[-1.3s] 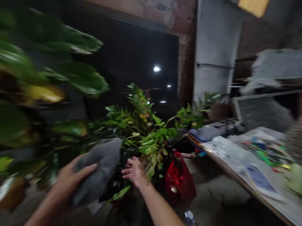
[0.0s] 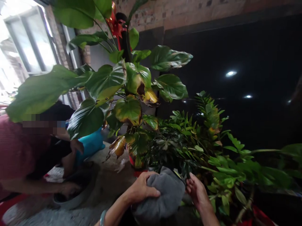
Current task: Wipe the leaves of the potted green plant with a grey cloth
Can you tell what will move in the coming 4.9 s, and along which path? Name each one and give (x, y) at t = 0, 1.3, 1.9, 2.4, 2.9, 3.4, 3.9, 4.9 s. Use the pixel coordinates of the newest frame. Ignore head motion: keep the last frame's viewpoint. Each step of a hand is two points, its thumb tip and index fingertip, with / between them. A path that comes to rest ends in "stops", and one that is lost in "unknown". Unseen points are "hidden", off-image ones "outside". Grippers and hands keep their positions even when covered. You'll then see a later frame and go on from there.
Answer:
grey cloth: (163, 195) (145, 149) (152, 161) (155, 155) (165, 153) (170, 153) (178, 154) (165, 161)
left hand: (161, 196)/(162, 182) (144, 146)/(139, 143) (153, 157)/(149, 153) (154, 153)/(150, 148) (163, 151)/(161, 144) (168, 151)/(166, 143) (178, 151)/(174, 144) (164, 156)/(162, 149)
right hand: (189, 174)/(190, 180) (181, 180)/(181, 183) (180, 180)/(181, 182) (180, 179)/(181, 183) (181, 179)/(182, 183) (183, 187)/(184, 193) (180, 191)/(182, 197) (180, 195)/(183, 201)

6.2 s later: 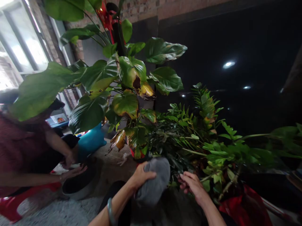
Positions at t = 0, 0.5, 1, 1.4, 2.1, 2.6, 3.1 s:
grey cloth: (154, 181) (159, 158) (162, 174) (163, 142) (158, 188) (160, 183) (151, 191)
left hand: (158, 173)/(155, 167) (159, 159)/(153, 152) (162, 173)/(160, 166) (160, 141)/(158, 135) (162, 176)/(161, 171) (162, 175)/(162, 169) (151, 185)/(153, 177)
right hand: (178, 174)/(181, 180) (176, 178)/(179, 178) (179, 176)/(181, 178) (179, 173)/(179, 175) (180, 181)/(184, 185) (181, 183)/(184, 187) (183, 178)/(184, 182)

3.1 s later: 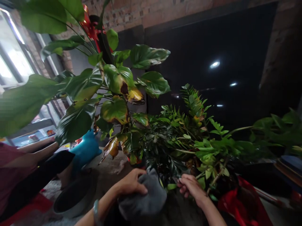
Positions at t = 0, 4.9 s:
grey cloth: (145, 197) (142, 180)
right hand: (177, 179)/(179, 183) (143, 181)/(150, 172)

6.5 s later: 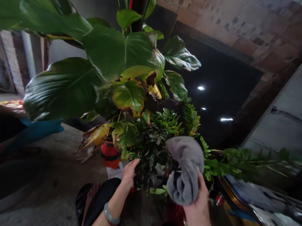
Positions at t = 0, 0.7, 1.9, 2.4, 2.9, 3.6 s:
grey cloth: (186, 169) (174, 167) (141, 195) (153, 192) (149, 176) (153, 212)
right hand: (189, 167)/(182, 170) (179, 165)/(177, 169) (149, 186)/(148, 184) (161, 180)/(157, 182) (156, 171)/(152, 172) (158, 216)/(156, 198)

